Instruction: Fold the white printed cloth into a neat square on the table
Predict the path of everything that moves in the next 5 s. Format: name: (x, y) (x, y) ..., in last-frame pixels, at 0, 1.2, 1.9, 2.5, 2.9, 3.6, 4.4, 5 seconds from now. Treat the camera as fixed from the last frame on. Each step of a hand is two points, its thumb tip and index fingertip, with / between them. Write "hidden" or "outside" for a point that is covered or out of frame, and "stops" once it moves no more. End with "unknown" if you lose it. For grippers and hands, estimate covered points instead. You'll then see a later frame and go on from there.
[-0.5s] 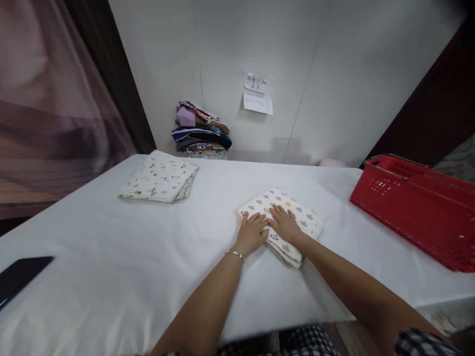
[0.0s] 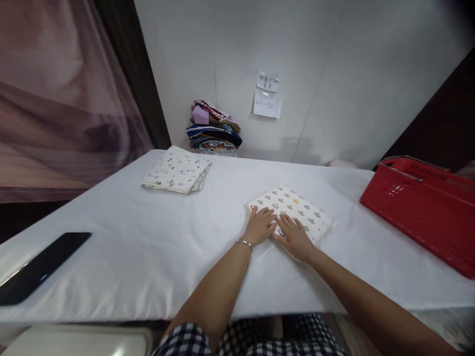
left hand: (275, 224)/(279, 217) (245, 206)/(248, 202) (247, 213)/(250, 204) (268, 233)/(272, 219) (287, 249)/(289, 234) (301, 262)/(302, 251) (307, 264)/(306, 256) (312, 266)/(313, 251)
right hand: (276, 237)/(276, 220) (296, 258)/(287, 240) (296, 258)/(287, 240) (305, 262)/(296, 245) (314, 261)/(305, 245) (310, 257)/(302, 249) (323, 235)/(314, 231) (324, 236)/(316, 232)

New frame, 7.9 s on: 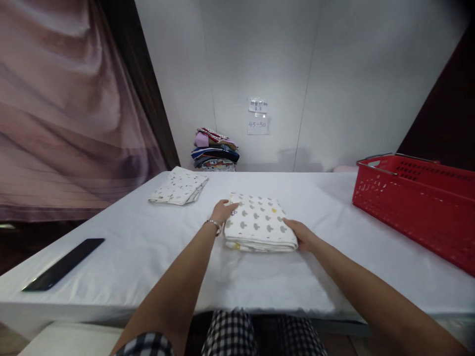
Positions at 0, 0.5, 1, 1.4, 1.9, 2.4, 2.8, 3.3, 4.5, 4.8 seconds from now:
left hand: (239, 208)/(231, 206) (236, 215)/(227, 211) (233, 229)/(225, 216) (273, 232)/(266, 224) (288, 245)/(283, 234) (285, 247)/(284, 235) (286, 260)/(286, 237) (238, 250)/(234, 237) (243, 247)/(243, 251) (242, 250)/(241, 253)
right hand: (283, 221)/(281, 225) (280, 229)/(277, 231) (285, 231)/(286, 223) (288, 233)/(287, 224) (288, 235)/(286, 223) (286, 243)/(287, 224) (284, 239)/(287, 223) (284, 244)/(287, 225) (271, 249)/(269, 251) (272, 250)/(271, 254)

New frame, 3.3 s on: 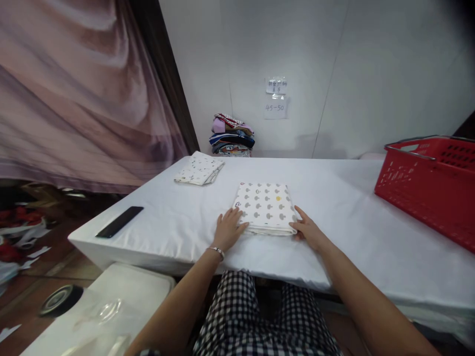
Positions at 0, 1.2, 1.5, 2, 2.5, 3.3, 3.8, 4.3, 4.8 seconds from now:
left hand: (247, 225)/(244, 214) (250, 222)/(251, 225) (249, 224)/(249, 227) (251, 223)/(252, 225) (253, 228)/(256, 229) (257, 227)/(261, 230) (257, 225)/(259, 227) (258, 225)/(261, 226) (259, 228)/(262, 228)
right hand: (289, 223)/(295, 207) (276, 226)/(275, 228) (277, 227)/(276, 230) (275, 227)/(274, 230) (276, 224)/(276, 229) (273, 229)/(270, 229) (272, 228)/(265, 222) (276, 227)/(274, 228) (278, 231)/(276, 234)

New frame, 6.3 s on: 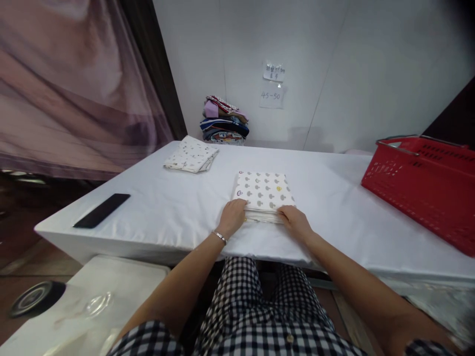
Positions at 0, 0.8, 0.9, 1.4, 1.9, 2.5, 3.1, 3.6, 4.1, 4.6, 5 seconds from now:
left hand: (240, 209)/(246, 205) (260, 215)/(261, 216) (260, 215)/(262, 215) (260, 213)/(262, 216) (261, 211)/(263, 212) (257, 212)/(260, 214) (260, 217)/(260, 217) (265, 221)/(265, 208) (246, 211)/(248, 206) (251, 198)/(246, 189) (244, 191)/(239, 186)
right hand: (281, 214)/(277, 212) (280, 216)/(279, 217) (280, 216)/(278, 217) (280, 215)/(278, 216) (278, 215)/(272, 209) (282, 215)/(273, 209) (279, 218)/(273, 216) (280, 221)/(272, 219) (266, 231)/(262, 212) (272, 200)/(275, 189) (282, 194)/(285, 187)

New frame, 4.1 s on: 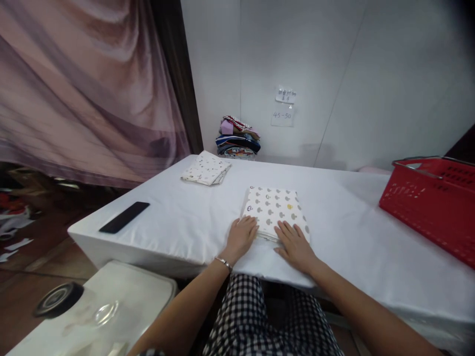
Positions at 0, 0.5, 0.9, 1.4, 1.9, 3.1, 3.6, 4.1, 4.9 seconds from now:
white folded cloth with gray mushroom print: (273, 214) (273, 214) (273, 213) (274, 211) (280, 210) (275, 209) (278, 212) (279, 212) (287, 206)
left hand: (258, 227)/(259, 222) (262, 214)/(258, 204) (256, 207)/(251, 201) (254, 197)/(246, 198) (259, 205)/(252, 199) (258, 206)/(254, 204) (259, 206)/(254, 205) (259, 205)/(254, 203) (262, 205)/(258, 203)
right hand: (277, 250)/(274, 230) (284, 217)/(287, 206) (294, 211)/(297, 205) (289, 198)/(289, 201) (285, 193)/(290, 183) (255, 190)/(258, 184) (281, 192)/(285, 187) (297, 200)/(304, 200) (305, 199)/(307, 201)

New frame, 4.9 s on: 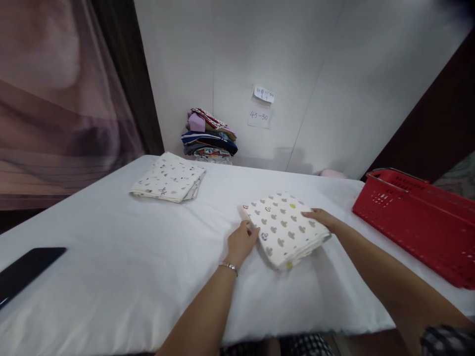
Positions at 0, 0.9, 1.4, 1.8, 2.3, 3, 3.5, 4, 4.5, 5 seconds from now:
white folded cloth with gray mushroom print: (284, 227) (292, 226) (294, 223) (294, 223) (294, 223) (294, 223) (294, 223) (294, 223) (292, 223) (301, 228)
left hand: (257, 230)/(250, 225) (256, 233)/(255, 230) (255, 234)/(254, 231) (251, 227)/(250, 221) (254, 212)/(256, 203) (245, 210)/(248, 206) (269, 221)/(268, 211) unknown
right hand: (302, 216)/(301, 217) (267, 229)/(267, 213) (274, 246)/(272, 225) (282, 256)/(278, 235) (294, 262)/(287, 243) (295, 263)/(282, 246) (296, 252)/(290, 232) (306, 228)/(305, 219) (302, 215)/(303, 210) (312, 223)/(308, 224)

